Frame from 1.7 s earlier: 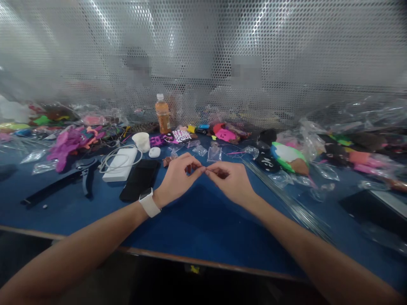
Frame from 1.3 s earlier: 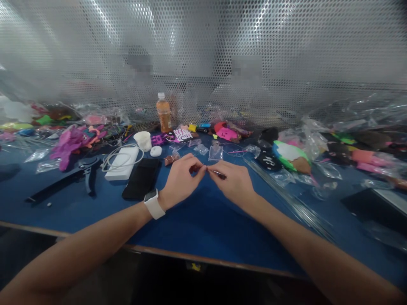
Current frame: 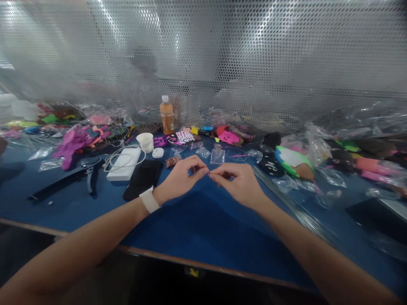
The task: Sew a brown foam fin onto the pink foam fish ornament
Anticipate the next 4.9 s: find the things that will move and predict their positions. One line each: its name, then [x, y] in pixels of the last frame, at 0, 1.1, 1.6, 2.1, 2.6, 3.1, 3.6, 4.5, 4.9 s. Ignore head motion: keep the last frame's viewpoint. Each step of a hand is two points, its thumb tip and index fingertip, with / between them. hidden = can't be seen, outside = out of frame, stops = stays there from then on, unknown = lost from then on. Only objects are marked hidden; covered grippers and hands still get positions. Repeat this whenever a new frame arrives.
left hand: [208, 169]/[207, 175] [207, 178]/[207, 175] [209, 172]/[207, 178] [212, 175]/[206, 184] [211, 178]/[208, 176] [211, 173]/[208, 181] [209, 176]/[209, 173] [213, 177]/[212, 183] [210, 175]/[209, 183]

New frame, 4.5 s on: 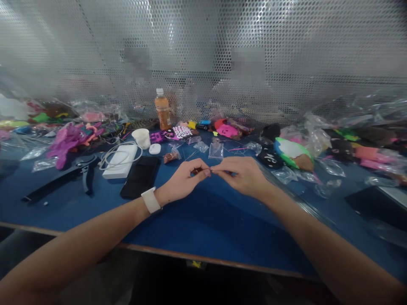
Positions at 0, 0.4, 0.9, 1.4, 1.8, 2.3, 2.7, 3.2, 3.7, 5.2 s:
clear plastic thread: hidden hidden hidden hidden hidden [207, 160] [205, 162] [207, 157] [206, 159] [208, 184]
left hand: [212, 171]/[210, 177] [209, 169]/[208, 177] [206, 170]/[205, 170] [208, 168]/[207, 175] [208, 169]/[207, 177] [206, 160]/[207, 163] [206, 159]/[204, 166] [204, 155]/[201, 166] [206, 157]/[199, 170] [206, 162]/[204, 176]
right hand: [216, 170]/[210, 174] [215, 169]/[210, 172] [213, 171]/[212, 176] [213, 172]/[211, 177] [213, 172]/[210, 174] [210, 164]/[211, 167] [207, 166]/[210, 172] [208, 163]/[209, 168] [207, 158]/[213, 168] [213, 159]/[218, 171]

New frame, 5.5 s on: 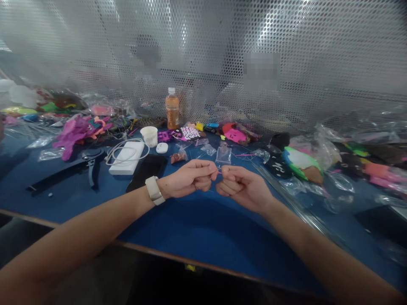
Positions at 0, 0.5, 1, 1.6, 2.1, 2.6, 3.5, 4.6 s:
pink plastic needle: [219, 171] [215, 173] [214, 173] [214, 174] [215, 178] [230, 174] [230, 174] [220, 172]
clear plastic thread: [215, 188] [209, 190] [210, 189] [210, 183] [211, 179] [218, 182] [214, 172] [216, 176]
clear plastic thread: hidden hidden hidden hidden hidden hidden [265, 154] [246, 155]
left hand: [217, 168]/[213, 180] [215, 175]/[212, 181] [208, 180]/[200, 180] [210, 168]/[207, 176] [206, 156]/[207, 165] [211, 162]/[209, 170] [204, 154]/[200, 165] [213, 163]/[212, 170]
right hand: [225, 173]/[235, 182] [220, 172]/[228, 184] [216, 170]/[227, 188] [219, 171]/[218, 175] [215, 176]/[215, 176] [269, 178]/[275, 175] [262, 148]/[270, 149] [226, 161]/[220, 164]

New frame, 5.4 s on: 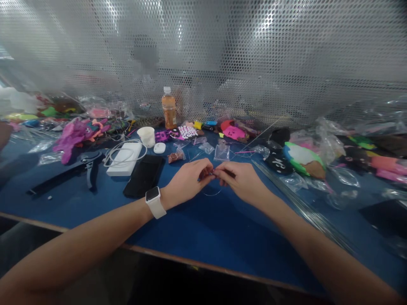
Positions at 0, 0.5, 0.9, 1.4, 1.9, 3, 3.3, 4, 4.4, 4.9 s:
clear plastic thread: [212, 195] [214, 195] [213, 192] [214, 189] [218, 194] [219, 195] [218, 199] [218, 200] [221, 201] [217, 200]
clear plastic thread: [252, 141] [244, 129] [237, 119] [226, 127] [234, 119] [245, 126] [249, 133] [230, 124] [224, 132] [222, 129]
left hand: [214, 177]/[211, 176] [216, 178]/[212, 178] [215, 176]/[210, 178] [215, 176]/[213, 179] [217, 171]/[219, 180] [212, 173]/[216, 175] stops

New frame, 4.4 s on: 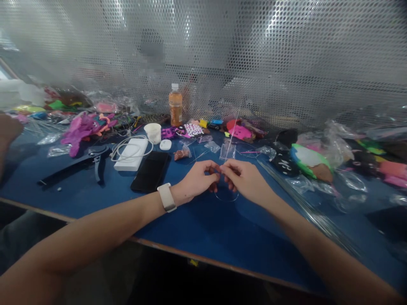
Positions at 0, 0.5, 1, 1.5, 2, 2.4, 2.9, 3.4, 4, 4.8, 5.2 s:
clear plastic thread: [227, 200] [223, 198] [226, 196] [226, 196] [224, 191] [216, 188] [220, 197] [224, 190] [220, 183] [222, 188] [225, 193]
clear plastic thread: [233, 131] [231, 128] [233, 129] [236, 125] [229, 135] [217, 124] [215, 124] [225, 125] [224, 124] [220, 137] [229, 130]
left hand: [220, 177]/[222, 175] [221, 178]/[223, 175] [225, 170]/[223, 172] [223, 172]/[226, 169] [222, 168]/[221, 168] [222, 169]/[223, 170] [222, 170]/[225, 173] [225, 166]/[223, 167] [223, 164]/[226, 165] [224, 170]/[230, 170] [228, 176]/[233, 179]
right hand: [220, 168]/[225, 179] [221, 167]/[223, 179] [222, 165]/[226, 178] [226, 161]/[228, 174] [223, 167]/[224, 169] [223, 164]/[223, 169] [224, 162]/[225, 167] [226, 168]/[226, 165] [227, 170]/[224, 150] [228, 169]/[220, 160] [228, 164]/[225, 159]

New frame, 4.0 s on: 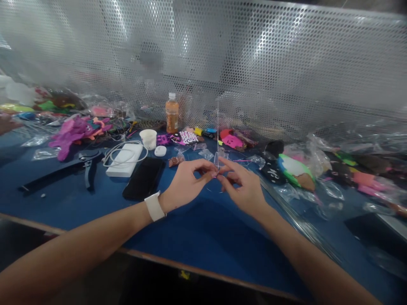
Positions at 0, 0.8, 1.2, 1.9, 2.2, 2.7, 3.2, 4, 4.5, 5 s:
pink plastic needle: [217, 174] hidden hidden [227, 181] [226, 181] [225, 180] [224, 180] [228, 180] stops
clear plastic thread: [214, 191] [215, 195] [218, 200] [224, 196] hidden hidden hidden [219, 190] [217, 189] [216, 193]
clear plastic thread: [218, 134] [214, 146] [222, 140] [244, 132] [241, 132] [249, 128] [226, 143] [223, 143] [224, 141] [225, 146]
left hand: [216, 172]/[219, 173] [218, 178]/[223, 178] [221, 184]/[225, 187] [222, 176]/[221, 186] [224, 178]/[218, 190] [224, 179]/[219, 187] [220, 183]/[218, 185] [214, 180]/[212, 185] [217, 180]/[215, 181] [217, 182]/[216, 183]
right hand: [220, 177]/[217, 159] [221, 177]/[214, 168] [221, 172]/[218, 167] [224, 168]/[226, 164] [223, 171]/[223, 167] [221, 171]/[222, 168] [220, 172]/[221, 167] [218, 180]/[217, 169] [247, 270]/[228, 255] outside

